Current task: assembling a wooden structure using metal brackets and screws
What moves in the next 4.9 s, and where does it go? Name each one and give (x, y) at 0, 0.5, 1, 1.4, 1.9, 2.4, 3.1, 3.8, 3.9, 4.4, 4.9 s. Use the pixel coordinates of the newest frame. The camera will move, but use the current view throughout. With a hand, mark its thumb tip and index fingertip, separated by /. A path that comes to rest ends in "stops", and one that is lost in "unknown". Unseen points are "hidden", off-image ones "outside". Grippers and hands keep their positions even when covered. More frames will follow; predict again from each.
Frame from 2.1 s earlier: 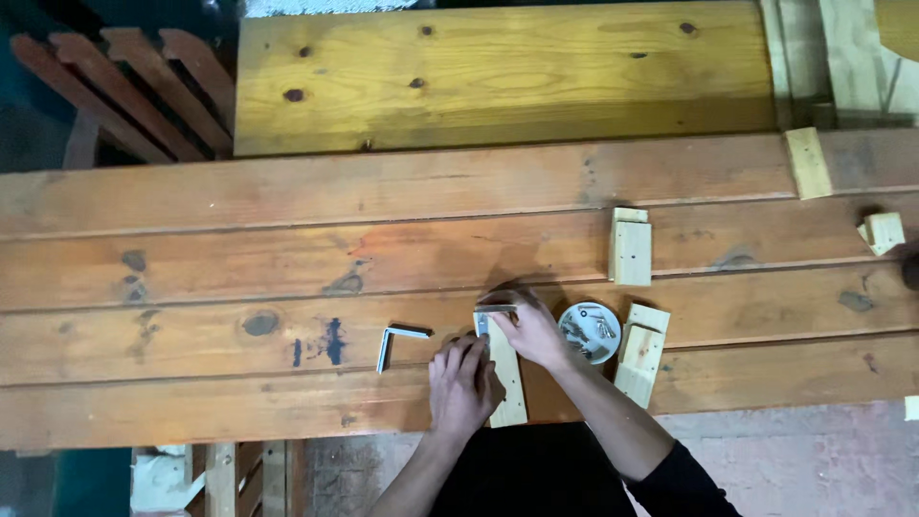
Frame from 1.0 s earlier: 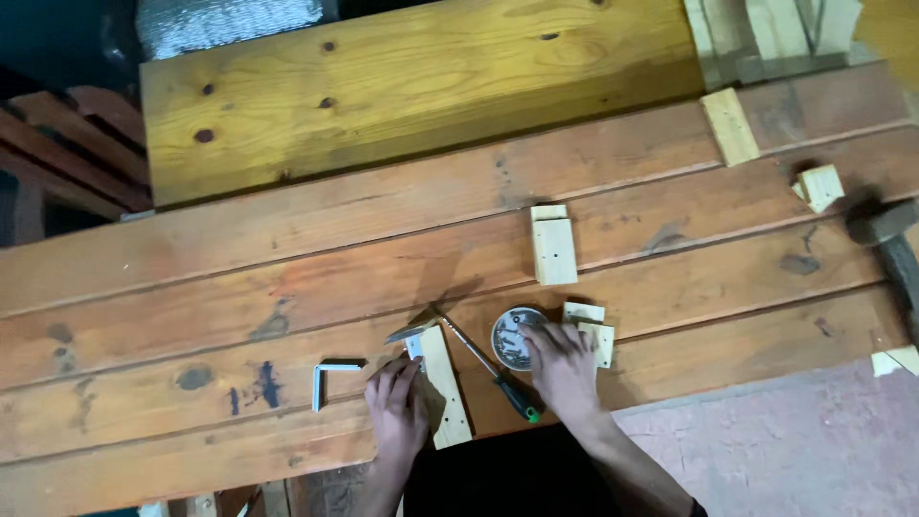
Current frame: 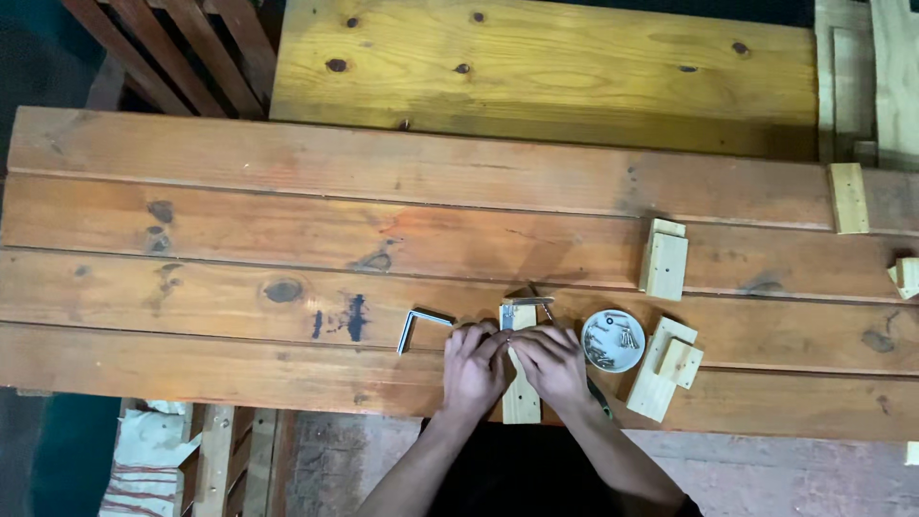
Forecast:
green and black screwdriver: (579, 368) (579, 368) (573, 369) (629, 374) (584, 360) (577, 361) (560, 351) (562, 354) (569, 350) (569, 366) (567, 377)
right hand: (517, 339)/(508, 344) (529, 350)/(516, 351) (576, 348)/(561, 343) (580, 362)/(572, 363) (536, 354)/(540, 353) (531, 355)/(533, 357) (518, 345)/(525, 345) (521, 350)/(528, 346) (519, 348)/(527, 342) (528, 352)/(529, 348) (524, 354)/(525, 354)

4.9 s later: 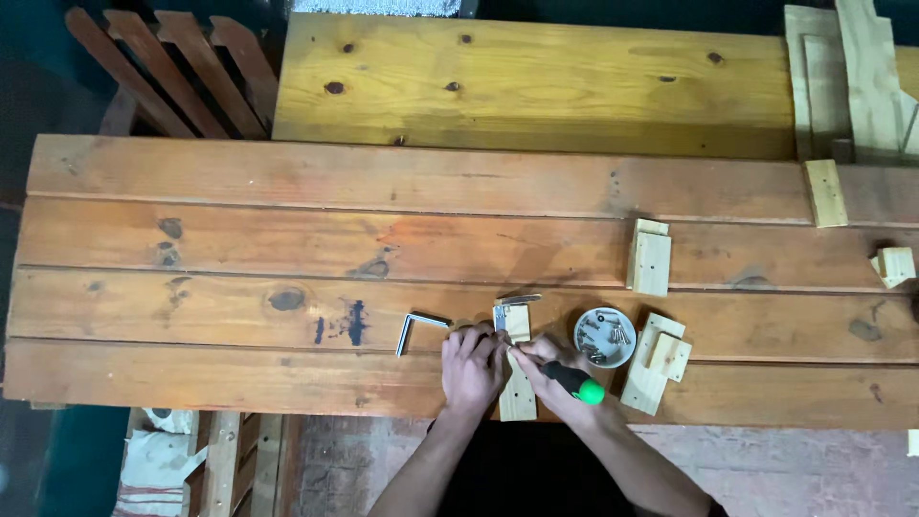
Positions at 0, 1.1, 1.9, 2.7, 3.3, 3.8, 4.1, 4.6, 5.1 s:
green and black screwdriver: (557, 371) (558, 352) (554, 358) (549, 363) (555, 362) (579, 299) (561, 316) (580, 309) (580, 309)
L-shaped wooden assembly with bracket: (515, 358) (517, 357) (513, 357) (513, 359) (513, 359) (522, 356) (537, 355) (546, 364) (542, 366)
left hand: (503, 345)/(502, 341) (505, 343)/(503, 340) (503, 343)/(500, 345) (509, 348)/(507, 331) (512, 348)/(507, 331) (519, 350)/(512, 333) (524, 346)/(523, 340) (535, 354)/(537, 345) (527, 349)/(537, 336)
right hand: (518, 352)/(518, 351) (519, 348)/(517, 348) (509, 346)/(513, 349) (509, 348)/(509, 345) (514, 347)/(515, 343) (558, 355)/(560, 345) (556, 367)/(562, 352) (591, 344)/(591, 335) (601, 346)/(586, 335)

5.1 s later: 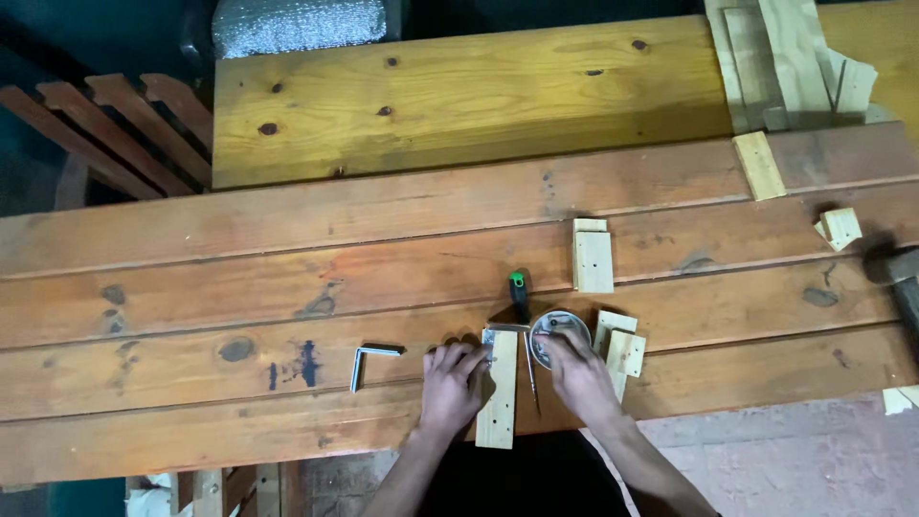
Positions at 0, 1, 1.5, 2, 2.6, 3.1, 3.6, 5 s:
green and black screwdriver: (526, 333) (526, 333) (526, 333) (526, 333) (526, 333) (589, 356) (559, 361) (542, 364)
left hand: (482, 365)/(489, 351) (483, 364)/(484, 351) (480, 362)/(483, 351) (479, 345)/(486, 338) (490, 342)/(489, 347) (488, 344)/(483, 350) stops
right hand: (554, 351)/(538, 342) (495, 344)/(486, 352) (495, 351)/(484, 344) (502, 356)/(487, 344) (527, 382)/(535, 369) (542, 367)/(542, 354) (501, 348)/(504, 345) (496, 351)/(499, 350)

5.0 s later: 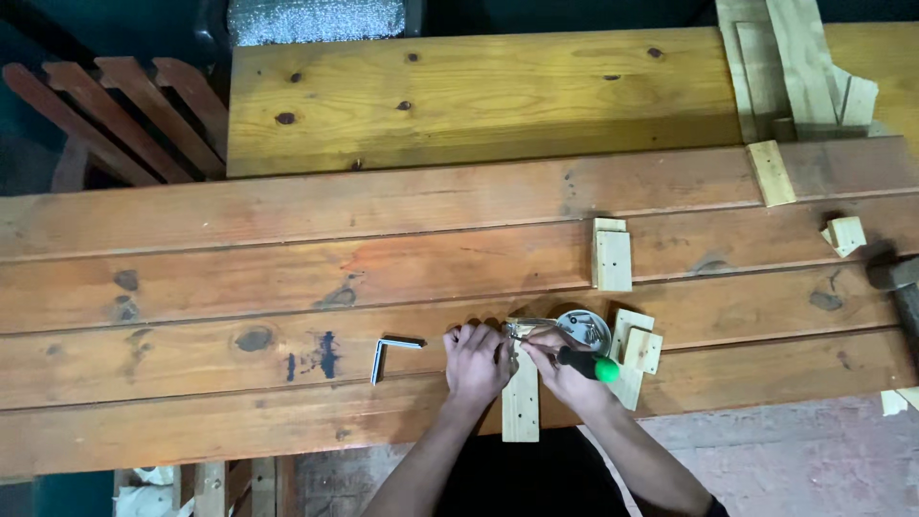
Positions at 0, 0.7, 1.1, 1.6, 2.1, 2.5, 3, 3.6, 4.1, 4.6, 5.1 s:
green and black screwdriver: (572, 358) (573, 357) (577, 350) (582, 354) (574, 349) (566, 354) (567, 352) (573, 355) (581, 367) (569, 388) (529, 362)
L-shaped wooden assembly with bracket: (520, 378) (521, 377) (521, 377) (520, 374) (522, 376) (521, 376) (522, 377) (520, 374) (521, 376) (508, 361) (505, 349)
left hand: (507, 344)/(505, 346) (509, 341)/(511, 336) (510, 341)/(509, 339) (508, 341)/(509, 341) (512, 342)/(509, 343) (514, 341)/(507, 342) (512, 342)/(508, 341) (509, 341)/(506, 342) (511, 339)/(500, 344) (487, 329)/(491, 313) (512, 371)/(480, 339)
right hand: (521, 345)/(525, 344) (516, 340)/(522, 343) (529, 347)/(525, 340) (525, 347)/(528, 340) (524, 344)/(530, 341) (522, 339)/(532, 344) (521, 341)/(521, 335) (526, 343)/(529, 341) (536, 359)/(531, 351) (569, 350)/(548, 337) (546, 341)/(528, 327)

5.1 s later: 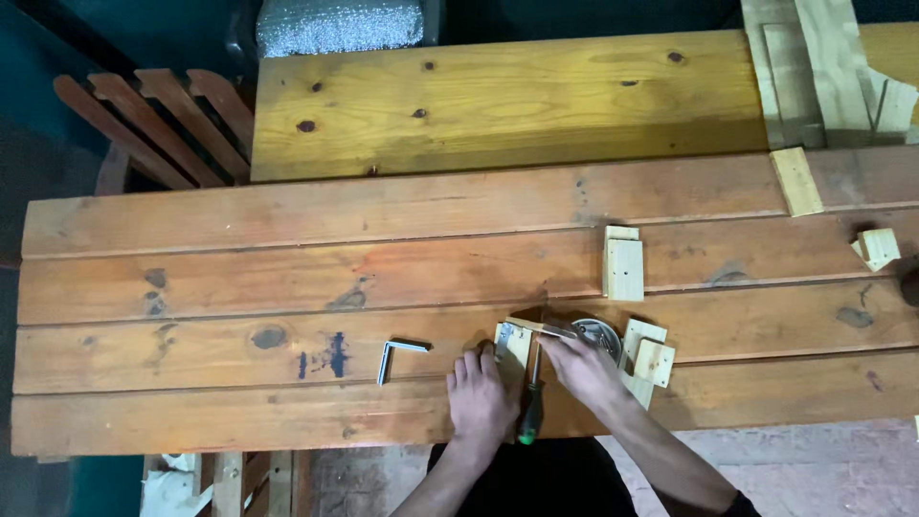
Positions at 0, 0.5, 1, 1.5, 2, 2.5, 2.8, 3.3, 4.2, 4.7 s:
L-shaped wooden assembly with bracket: (513, 356) (517, 347) (510, 342) (490, 344) (477, 338) (406, 316) (346, 275) (326, 259) (323, 279) (323, 279)
left hand: (519, 378)/(488, 345) (517, 369)/(495, 340) (505, 351)/(493, 338) (483, 349)/(485, 333) (470, 352)/(476, 336) (403, 332)/(402, 319) (344, 289)/(342, 284) (323, 276)/(317, 258) (538, 358)/(541, 347) (660, 392)/(654, 348)
right hand: (555, 349)/(537, 335) (552, 353)/(565, 318) (568, 356)/(569, 339) (541, 367)/(540, 336) (512, 346)/(518, 331) (440, 323)/(435, 302) (373, 272)/(365, 260) (352, 261)/(348, 243) (546, 354)/(545, 338) (672, 382)/(679, 359)

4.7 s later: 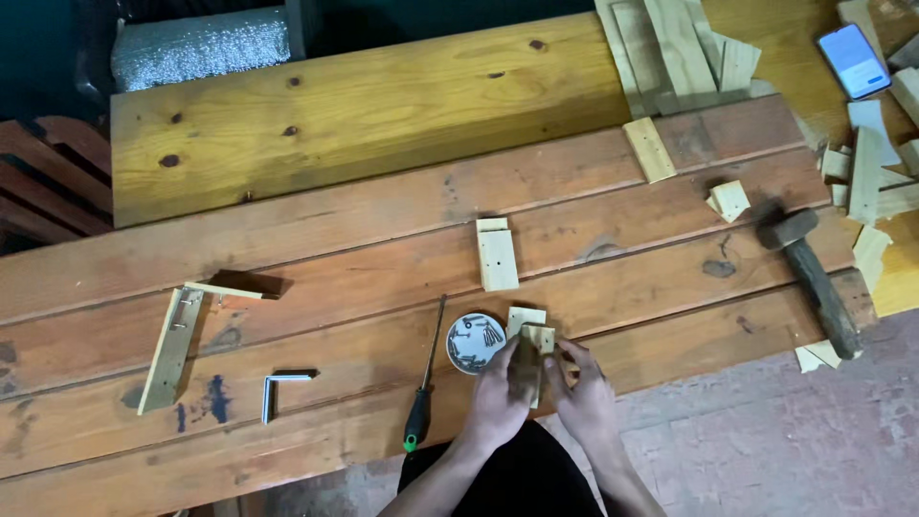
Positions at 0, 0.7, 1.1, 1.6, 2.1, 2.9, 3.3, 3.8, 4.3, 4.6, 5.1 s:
small square wooden block: (537, 345) (379, 376) (364, 383) stops
short rectangular wooden plank: (498, 260) (498, 260) (498, 260) (498, 260) (502, 265) (384, 329) (369, 326) (381, 327) stops
metal L-bracket: (277, 383) (277, 383) (277, 383) (277, 383) (277, 383) (277, 383) (277, 383) (277, 379) (316, 370) (353, 343) (358, 338)
left hand: (532, 376)/(524, 334) (367, 417)/(353, 376) (342, 417)/(337, 382) (448, 334)/(455, 328) (493, 288)/(487, 264) (351, 373)/(356, 352) (275, 408)/(274, 391) (266, 412)/(261, 413) (281, 383)/(282, 379) (327, 344)/(329, 338) (334, 337)/(329, 325)
right hand: (550, 362)/(559, 339) (389, 396)/(394, 377) (384, 394)/(389, 379) (478, 329)/(473, 318) (517, 289)/(521, 269) (394, 326)/(389, 307) (348, 352)/(350, 336) (299, 382)/(308, 383) (336, 382)/(347, 379) (368, 350)/(369, 343) (380, 345)/(387, 324)

